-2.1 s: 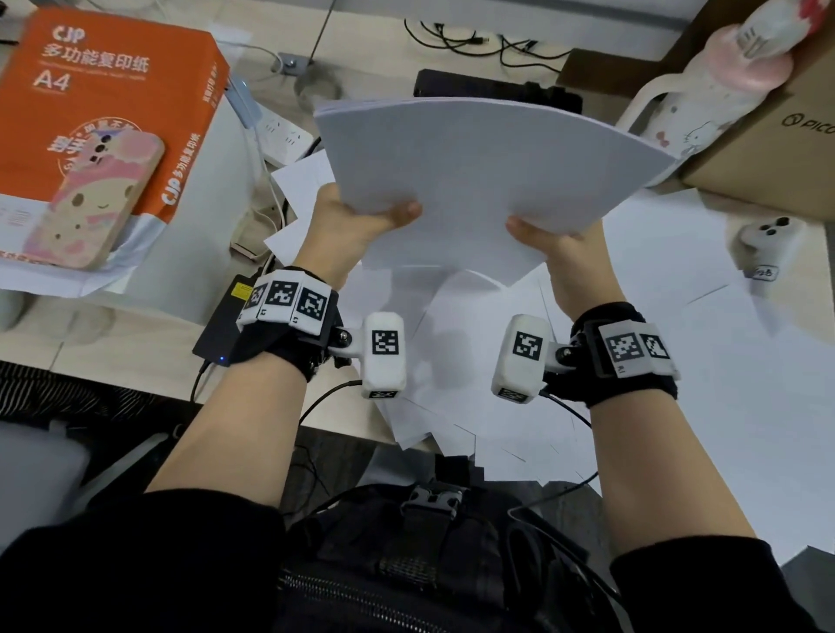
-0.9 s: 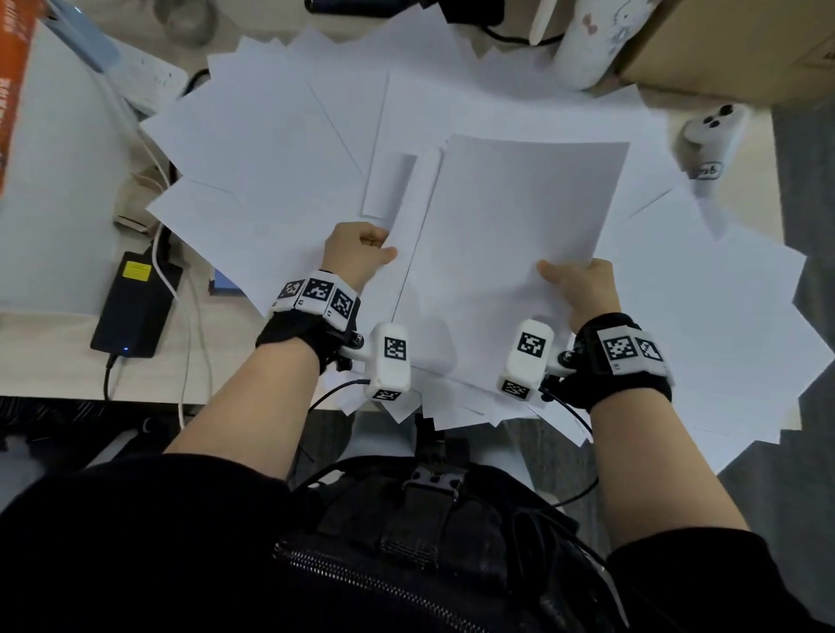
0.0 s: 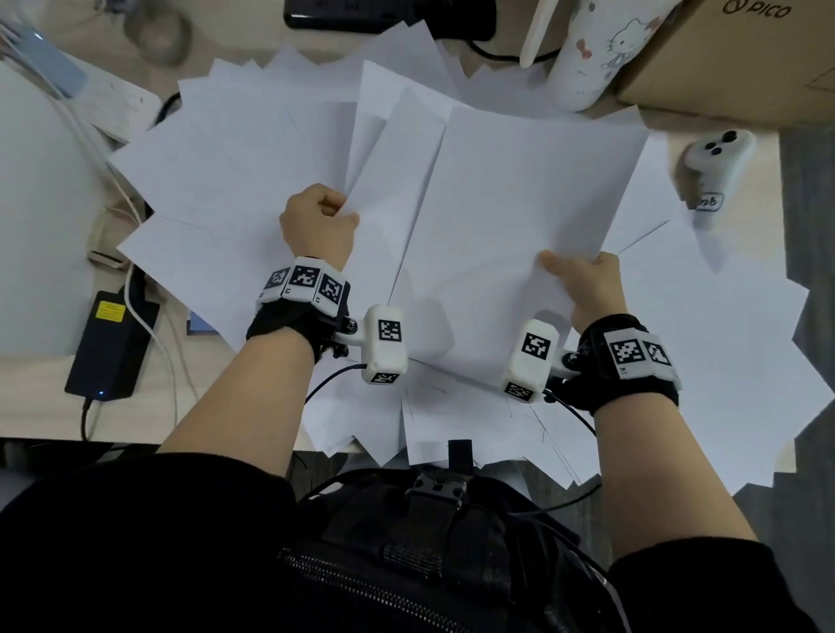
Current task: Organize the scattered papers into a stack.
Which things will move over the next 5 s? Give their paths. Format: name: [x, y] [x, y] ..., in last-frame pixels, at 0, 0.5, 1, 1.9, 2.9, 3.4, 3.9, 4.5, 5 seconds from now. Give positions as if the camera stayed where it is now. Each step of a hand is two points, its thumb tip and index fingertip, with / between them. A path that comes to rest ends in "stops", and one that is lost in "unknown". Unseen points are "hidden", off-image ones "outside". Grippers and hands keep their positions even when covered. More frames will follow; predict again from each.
stack of white paper: [509, 241] [429, 263] [421, 211] [366, 174] [324, 127] [379, 129] [481, 181] [483, 196] [453, 210]
white paper sheet: [398, 189] [291, 192] [252, 186] hidden hidden hidden hidden hidden hidden
few white paper sheets: hidden hidden hidden hidden hidden hidden [285, 175] [285, 175] [269, 182]
left hand: [352, 214]/[346, 201] [201, 211]/[199, 206] [206, 215]/[215, 206] [277, 194]/[271, 165] [230, 148]/[225, 125] [295, 169]/[300, 157] [331, 254]/[331, 256] [315, 220]/[260, 233] [310, 224]/[234, 221]
right hand: [536, 259]/[546, 257] [463, 264]/[473, 258] [461, 210]/[469, 209] [414, 195]/[427, 183] [402, 168]/[407, 137] [424, 194]/[429, 162] [518, 196]/[524, 198] [515, 207]/[520, 206] [488, 205]/[496, 204]

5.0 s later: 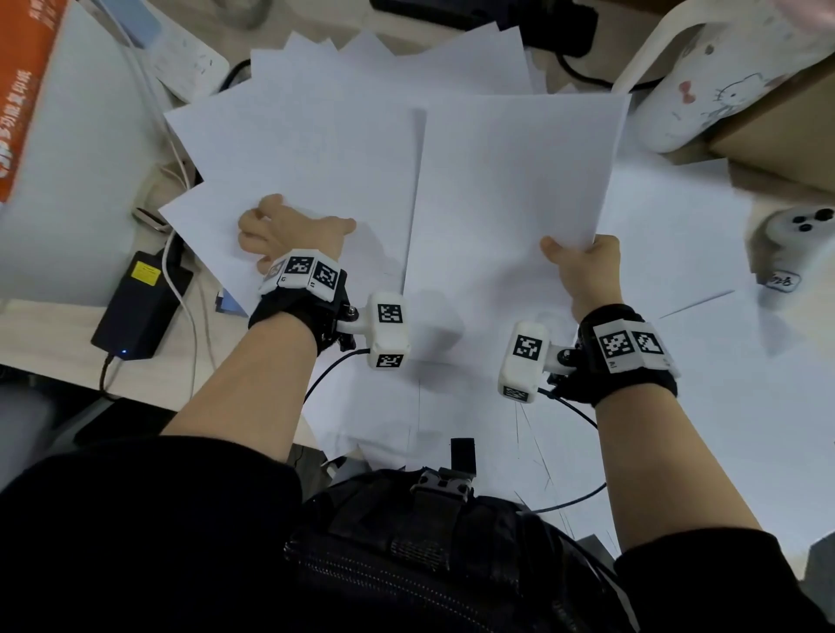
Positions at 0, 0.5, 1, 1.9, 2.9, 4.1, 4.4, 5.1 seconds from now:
stack of white paper: [502, 235] [493, 236] [494, 236] [437, 260] [343, 236] [327, 154] [319, 183] [335, 180]
few white paper sheets: [320, 170] [321, 164] [360, 150] [283, 144] hidden hidden hidden hidden
left hand: [354, 222]/[279, 204] [366, 224]/[294, 204] [364, 217]/[319, 189] [278, 202]/[276, 182] [270, 237]/[273, 209] [215, 178]/[194, 138] [250, 215]/[226, 169] [261, 220]/[232, 177]
right hand: [542, 239]/[549, 237] [533, 241]/[539, 242] [531, 245]/[537, 244] [480, 261]/[486, 255] [396, 231]/[430, 209] [406, 220]/[418, 205] [380, 264]/[387, 233] [395, 235]/[427, 194]

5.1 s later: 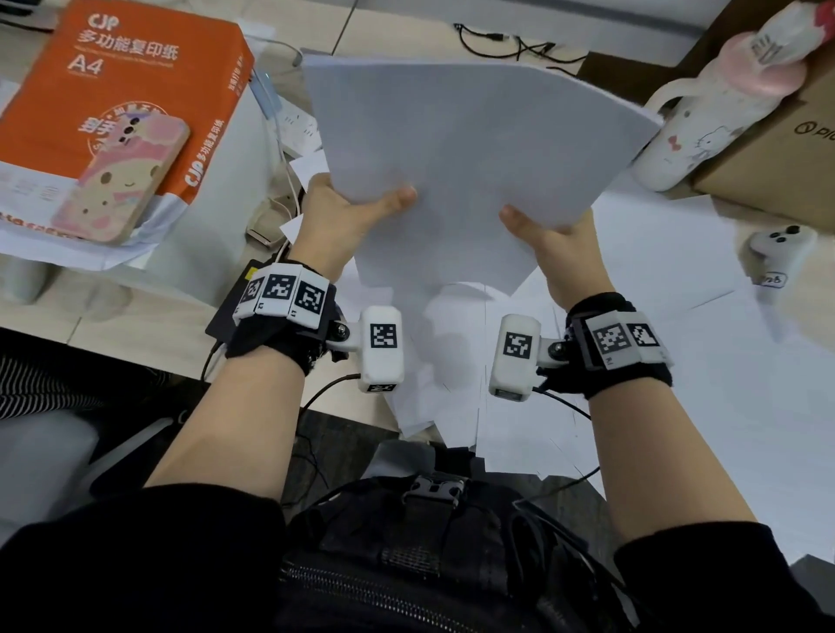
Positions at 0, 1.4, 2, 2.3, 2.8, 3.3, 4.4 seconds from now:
stack of white paper: [463, 170] [516, 267] [513, 266] [517, 266] [513, 259] [510, 252] [529, 228]
few white paper sheets: hidden [400, 228] [395, 231] [397, 227] [402, 205] [396, 210] [417, 194]
left hand: [416, 192]/[396, 167] [375, 289]/[363, 271] [376, 292]/[371, 271] [388, 277]/[366, 259] [369, 260]/[366, 238] [389, 247]/[377, 245] [413, 220]/[404, 218]
right hand: [500, 208]/[515, 188] [540, 286]/[544, 283] [536, 285]/[539, 279] [537, 284]/[541, 280] [537, 277]/[540, 276] [534, 270]/[536, 268] [549, 248]/[551, 244]

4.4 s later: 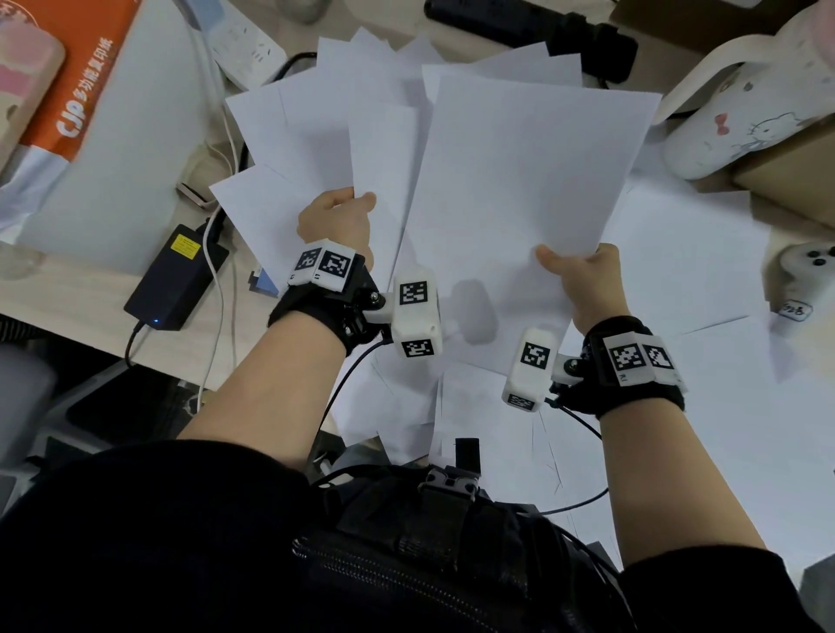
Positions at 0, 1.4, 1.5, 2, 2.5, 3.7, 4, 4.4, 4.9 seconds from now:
stack of white paper: [515, 222] [502, 221] [500, 224] [446, 169] [454, 138] [483, 155] [500, 151] [484, 172] [500, 177]
few white paper sheets: [382, 163] [364, 121] [349, 115] [222, 28] outside outside outside outside outside
left hand: [374, 197]/[363, 193] [373, 187]/[339, 198] [348, 181]/[322, 188] [269, 147]/[233, 155] [238, 109]/[237, 103] outside outside/[89, 18] outside/[273, 6] [362, 133]/[374, 90]
right hand: [534, 250]/[538, 245] [523, 249]/[530, 246] [521, 252]/[528, 249] [480, 227]/[490, 226] [500, 207]/[535, 213] [535, 208]/[545, 205] [536, 214]/[544, 208] [541, 216]/[551, 213] [536, 212]/[557, 192]

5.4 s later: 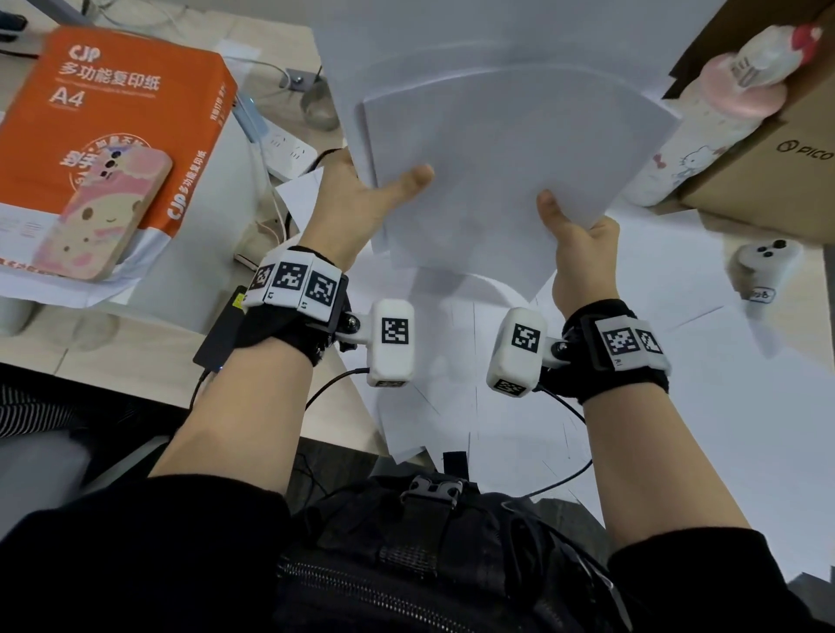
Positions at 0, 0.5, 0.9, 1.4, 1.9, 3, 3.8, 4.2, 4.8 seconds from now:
stack of white paper: [496, 176] [469, 179] [463, 183] [505, 179] [559, 303] [590, 263] [609, 342] [596, 321] [550, 265]
white paper sheet: hidden hidden hidden hidden hidden hidden [517, 233] [512, 216] [429, 211]
left hand: [417, 166]/[406, 152] [424, 192]/[409, 173] [427, 201]/[402, 173] [439, 200]/[407, 190] [512, 308]/[505, 281] [504, 270]/[504, 257] [491, 286]/[486, 288] [491, 265]/[496, 259] [402, 265]/[407, 243]
right hand: [536, 196]/[539, 195] [506, 224]/[509, 205] [494, 237]/[501, 211] [522, 235]/[529, 214] [585, 339]/[586, 331] [608, 312]/[623, 314] [635, 358]/[647, 361] [625, 338]/[636, 343] [575, 286]/[582, 284]

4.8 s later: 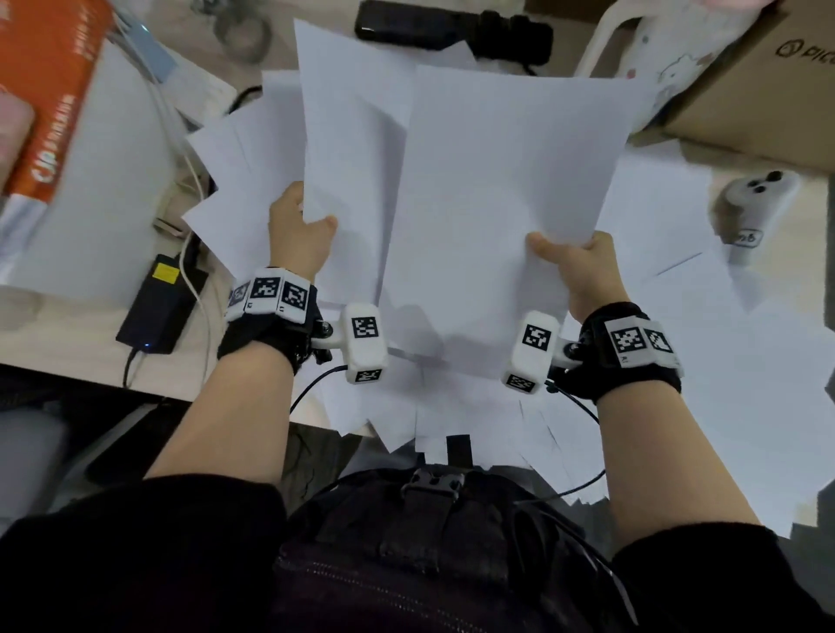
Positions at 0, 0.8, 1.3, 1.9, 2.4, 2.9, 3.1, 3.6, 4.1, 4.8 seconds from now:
stack of white paper: [496, 215] [385, 244] [382, 125] [379, 113] [367, 118] [373, 137] [375, 129] [382, 121] [358, 154] [373, 154]
white paper sheet: [355, 157] [294, 170] [221, 55] outside hidden hidden hidden hidden hidden hidden
left hand: [330, 223]/[333, 197] [321, 251]/[314, 230] [280, 188]/[268, 163] [273, 161]/[249, 132] [284, 145]/[277, 143] [314, 169]/[296, 147] [297, 158]/[291, 142] [302, 151]/[285, 129] [314, 188]/[278, 134] [324, 205]/[308, 178]
right hand: [525, 239]/[532, 237] [422, 243]/[425, 241] [411, 192]/[436, 165] [425, 163]/[447, 122] [418, 165]/[428, 140] [415, 200]/[431, 166] [426, 176]/[440, 146] [428, 181]/[448, 146] [404, 210]/[417, 166] [412, 203]/[420, 168]

